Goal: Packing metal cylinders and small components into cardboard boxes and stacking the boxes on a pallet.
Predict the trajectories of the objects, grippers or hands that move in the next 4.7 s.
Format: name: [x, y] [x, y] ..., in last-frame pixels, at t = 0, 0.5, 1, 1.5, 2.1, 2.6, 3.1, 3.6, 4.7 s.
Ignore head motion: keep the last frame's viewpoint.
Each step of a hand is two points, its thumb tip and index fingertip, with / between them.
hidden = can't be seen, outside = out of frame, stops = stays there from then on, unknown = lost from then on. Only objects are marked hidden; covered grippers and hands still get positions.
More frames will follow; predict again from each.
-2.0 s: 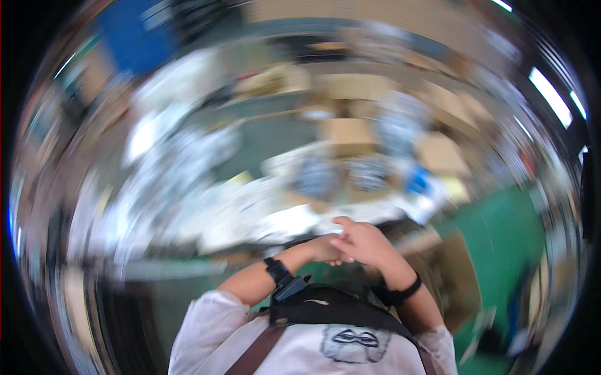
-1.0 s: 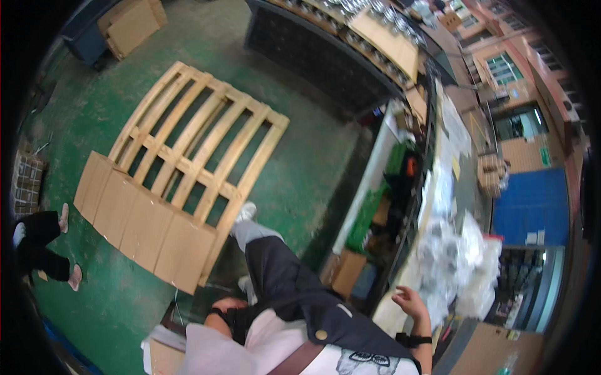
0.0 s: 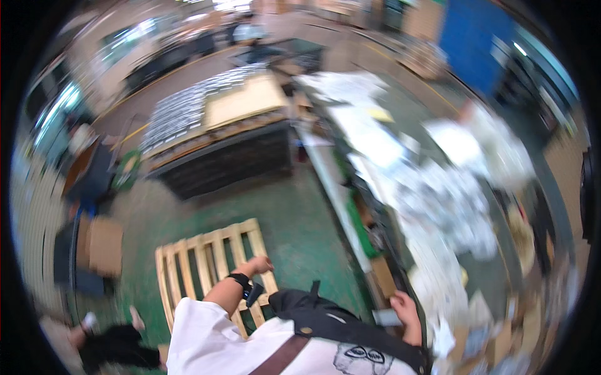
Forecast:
pair of bubble-wrapped metal cylinders: hidden [445, 228] [445, 228] [446, 243] [429, 205] [432, 203] [496, 263] outside outside
pair of bubble-wrapped metal cylinders: hidden [388, 195] [388, 195] [387, 189] [381, 226] [356, 234] [380, 250] hidden outside
left hand: [272, 269]/[268, 265] [421, 253]/[422, 248] [425, 193]/[429, 171] [416, 176]/[416, 162] [408, 216]/[408, 196] [387, 207]/[397, 191] [402, 232]/[397, 214] [419, 238]/[425, 233] outside
right hand: [390, 300]/[394, 293] [424, 322]/[425, 316] [443, 235]/[457, 223] [451, 240]/[458, 226] [436, 204]/[441, 186] [436, 196]/[443, 188] [497, 264]/[503, 258] outside outside

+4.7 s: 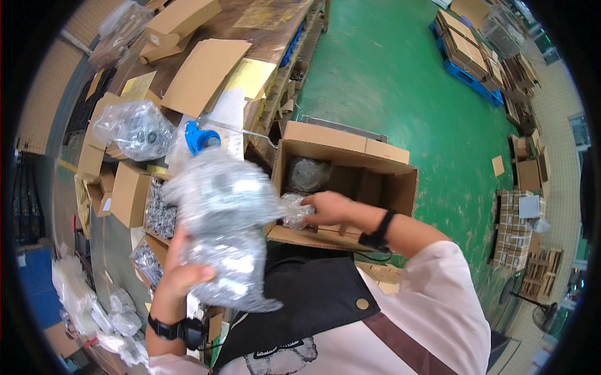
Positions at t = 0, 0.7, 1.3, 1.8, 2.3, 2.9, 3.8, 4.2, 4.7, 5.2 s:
pair of bubble-wrapped metal cylinders: [303, 187] [318, 180] hidden hidden hidden hidden [319, 179] stops
pair of bubble-wrapped metal cylinders: [225, 230] [309, 213] hidden hidden hidden hidden [311, 211] stops
bubble-wrapped metal cylinder: [163, 366] [163, 366] [163, 366] [163, 366] [162, 366] [160, 365] [345, 262] [363, 183] [371, 183] [371, 183]
bubble-wrapped metal cylinder: [176, 364] [176, 364] [176, 364] [176, 364] [179, 364] [182, 370] [169, 339] [158, 299] [361, 221] [372, 220]
left hand: [212, 272]/[207, 212] [334, 236]/[338, 205] [212, 313]/[217, 313] outside outside outside [147, 348]/[134, 337] [169, 320]/[141, 287] [358, 236]/[379, 218] [241, 232]/[240, 219]
right hand: [309, 218]/[305, 200] [344, 190]/[347, 183] [339, 213]/[326, 200] [169, 367]/[159, 363] [180, 372]/[181, 371] [166, 367]/[153, 362] [336, 282]/[355, 241] [369, 196]/[364, 172] [437, 217]/[443, 202] [372, 210]/[374, 203]

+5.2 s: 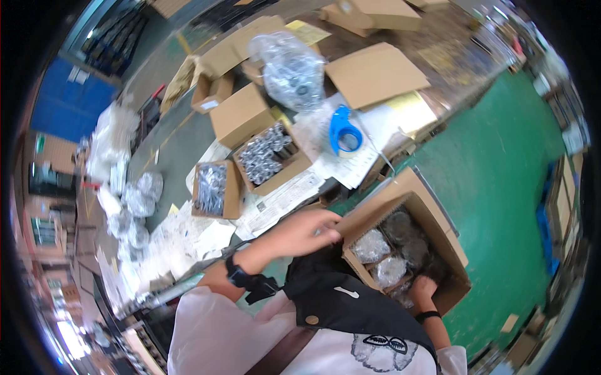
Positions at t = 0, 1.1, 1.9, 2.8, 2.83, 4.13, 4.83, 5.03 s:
bunch of shiny metal tubes: hidden [281, 163] [249, 210] [268, 207] [262, 196] [268, 214] [333, 224] [377, 254]
few shiny metal tubes: hidden hidden hidden hidden hidden [291, 148] [480, 351] [450, 291]
left hand: [334, 236]/[338, 224] [283, 197]/[289, 198] [232, 190]/[241, 183] [237, 177]/[261, 163] [232, 174]/[259, 157] [229, 204]/[256, 188] [339, 211]/[378, 213] [399, 251]/[414, 249]
right hand: [413, 287]/[418, 283] [293, 163]/[285, 150] [279, 175]/[292, 166] [254, 178]/[247, 159] [246, 187]/[236, 168] [296, 151]/[294, 141] [496, 353]/[493, 342] [449, 297]/[455, 292]

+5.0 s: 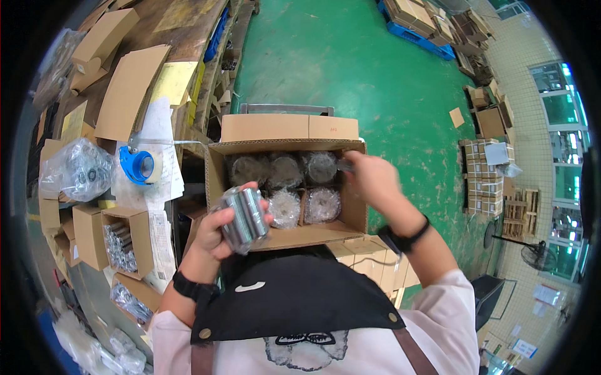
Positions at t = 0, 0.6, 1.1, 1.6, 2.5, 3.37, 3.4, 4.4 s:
bunch of shiny metal tubes: [244, 217] [311, 196] [313, 206] [308, 198] [300, 201] [280, 207] [280, 203] [271, 195]
left hand: [227, 212]/[254, 184] [314, 186]/[319, 177] [317, 198]/[319, 196] [303, 186]/[311, 185] [296, 186]/[300, 187] [276, 191]/[274, 186] [276, 185]/[275, 181] [258, 188]/[265, 184]
right hand: [352, 171]/[353, 161] [333, 164]/[336, 167] [342, 178]/[347, 175] [318, 181]/[324, 182] [296, 194]/[304, 185] [287, 192]/[293, 177] [284, 191]/[289, 177] [264, 199]/[267, 185]

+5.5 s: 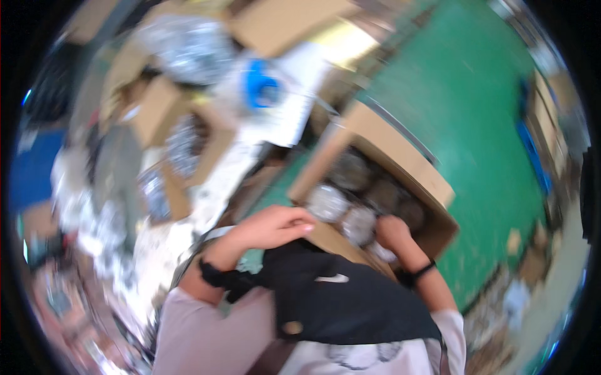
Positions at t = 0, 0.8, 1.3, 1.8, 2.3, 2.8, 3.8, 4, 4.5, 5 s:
small clear bags of black rings: hidden [169, 190] [150, 210] [172, 151] [382, 209] [361, 209] [349, 212] [336, 210] [344, 211] [326, 201]
left hand: [309, 231]/[310, 224] [174, 182]/[166, 180] [150, 211]/[146, 208] [161, 144]/[167, 133] [384, 196]/[386, 188] [367, 205]/[365, 201] [350, 209]/[349, 195] [350, 214]/[349, 201] [357, 207]/[357, 197] [274, 151]/[285, 141]
right hand: [380, 232]/[382, 233] [295, 211]/[297, 198] [224, 187]/[228, 175] [193, 153]/[202, 125] [406, 223]/[398, 226] [378, 206]/[375, 210] [363, 217]/[358, 220] [394, 226]/[390, 229] [387, 237]/[388, 239] [330, 209]/[334, 206]

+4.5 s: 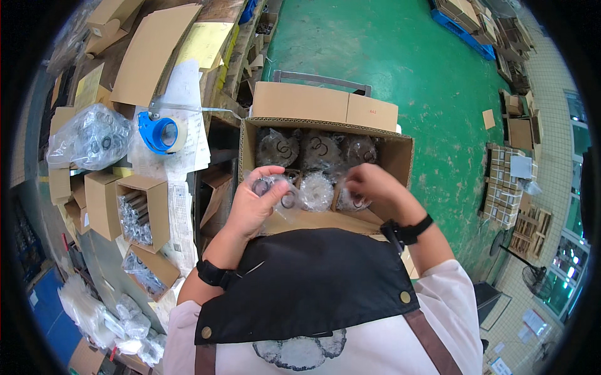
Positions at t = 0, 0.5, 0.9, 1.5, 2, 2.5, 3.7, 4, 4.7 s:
large cardboard box: [326, 169] [326, 169] [326, 169] [326, 169] [326, 169] [326, 169] [326, 169] [327, 169] [318, 150]
flat cardboard sheet: [154, 54] [154, 54] [154, 54] [154, 54] [155, 34] [383, 220] [314, 168] [314, 168] hidden
left hand: [286, 184]/[283, 174] [171, 191]/[178, 175] [118, 294]/[119, 287] [142, 127]/[129, 118] [154, 70]/[147, 58] [185, 214]/[241, 175] [240, 169]/[218, 154] [329, 171]/[272, 155] [308, 225]/[303, 205]
right hand: [345, 189]/[349, 189] [276, 196]/[279, 190] [296, 181]/[297, 169] [309, 202]/[309, 185] [353, 235]/[361, 219] [449, 221]/[493, 174] [415, 184]/[422, 166] [337, 205]/[353, 158] [321, 154]/[322, 126]

